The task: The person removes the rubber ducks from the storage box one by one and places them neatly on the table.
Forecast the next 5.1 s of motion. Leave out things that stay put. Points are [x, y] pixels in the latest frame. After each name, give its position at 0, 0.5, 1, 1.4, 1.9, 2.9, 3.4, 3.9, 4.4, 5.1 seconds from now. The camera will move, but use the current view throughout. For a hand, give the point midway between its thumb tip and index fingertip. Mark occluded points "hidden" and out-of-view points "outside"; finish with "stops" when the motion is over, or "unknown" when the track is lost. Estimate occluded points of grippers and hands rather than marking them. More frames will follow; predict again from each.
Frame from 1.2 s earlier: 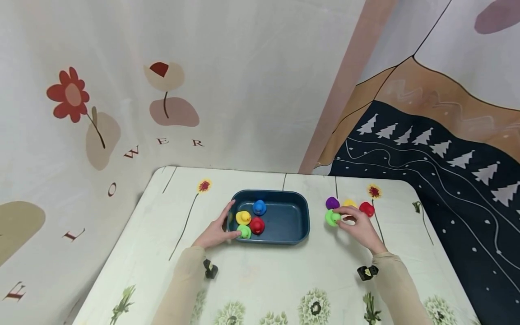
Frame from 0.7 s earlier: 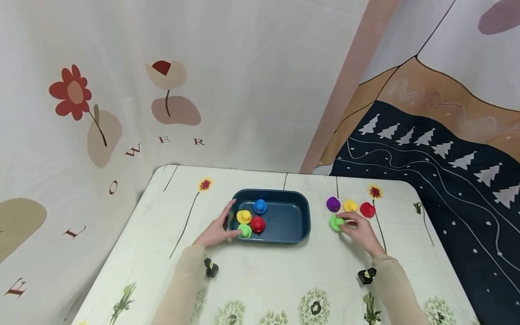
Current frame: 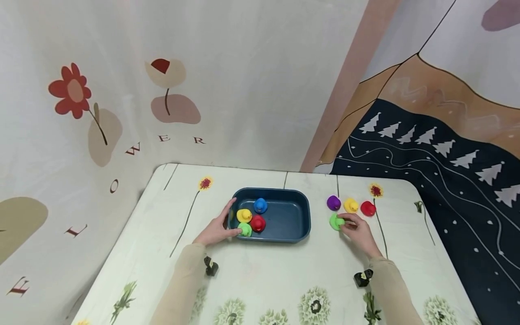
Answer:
right hand: [333, 222] [336, 219] [329, 215] [315, 213] [297, 212] [265, 218] [251, 223] [250, 223] [248, 225] [253, 222]

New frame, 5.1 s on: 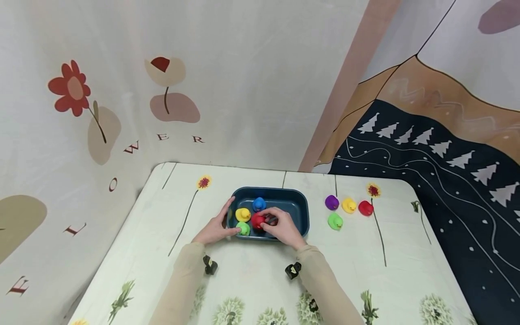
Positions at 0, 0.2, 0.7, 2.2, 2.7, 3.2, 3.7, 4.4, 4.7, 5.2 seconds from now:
red rubber duck: [258, 221] [263, 219] [280, 218] [338, 214] [353, 214] [357, 222] [353, 222] stops
right hand: [252, 221] [258, 219] [276, 217] [335, 215] [351, 215] [356, 220] [352, 220] [351, 223] [352, 223] [349, 215]

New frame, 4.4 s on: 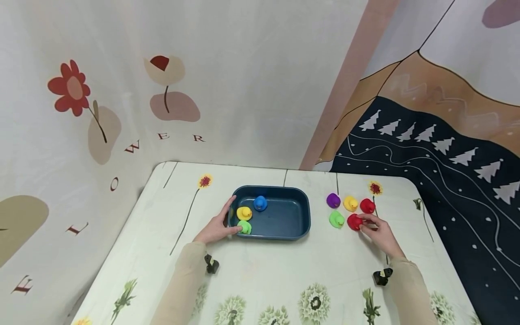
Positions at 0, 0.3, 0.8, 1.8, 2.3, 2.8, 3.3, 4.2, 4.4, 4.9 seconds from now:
right hand: [353, 221] [354, 221] [351, 214] [299, 212] [281, 207] [265, 199] [251, 198] [252, 204] [251, 205] [253, 211]

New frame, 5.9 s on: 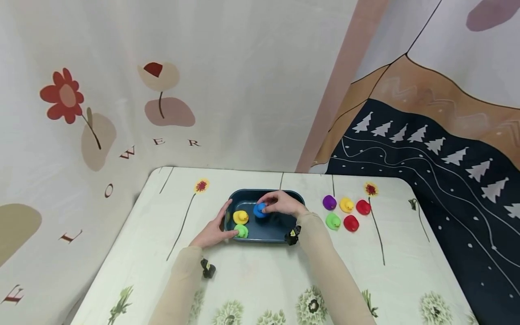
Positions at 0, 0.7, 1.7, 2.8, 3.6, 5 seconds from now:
blue rubber duck: [261, 210] [272, 210] [292, 212] [325, 214] [351, 221] [369, 225]
right hand: [253, 208] [266, 208] [287, 209] [320, 212] [348, 218] [366, 224]

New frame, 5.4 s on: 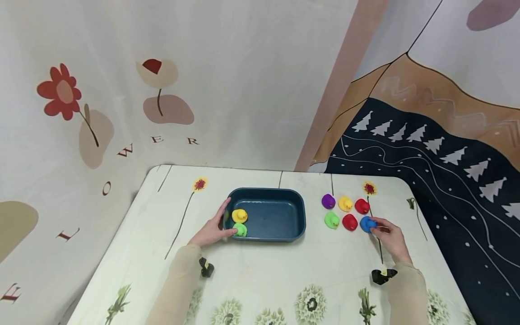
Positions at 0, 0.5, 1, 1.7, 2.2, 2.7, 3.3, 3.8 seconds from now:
right hand: [365, 224] [366, 221] [366, 211] [323, 207] [298, 202] [273, 208] [248, 217] [235, 213]

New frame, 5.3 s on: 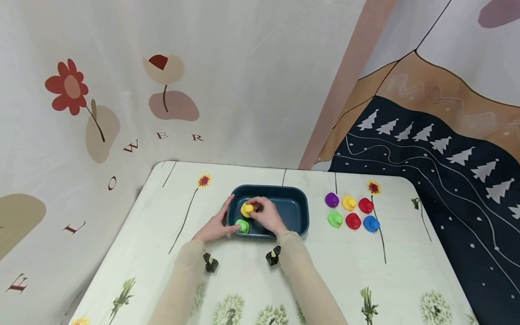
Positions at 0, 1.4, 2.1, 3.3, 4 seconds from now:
yellow rubber duck: [247, 209] [286, 209] [312, 210] [330, 231] [338, 239]
right hand: [240, 209] [280, 209] [307, 210] [325, 231] [334, 240]

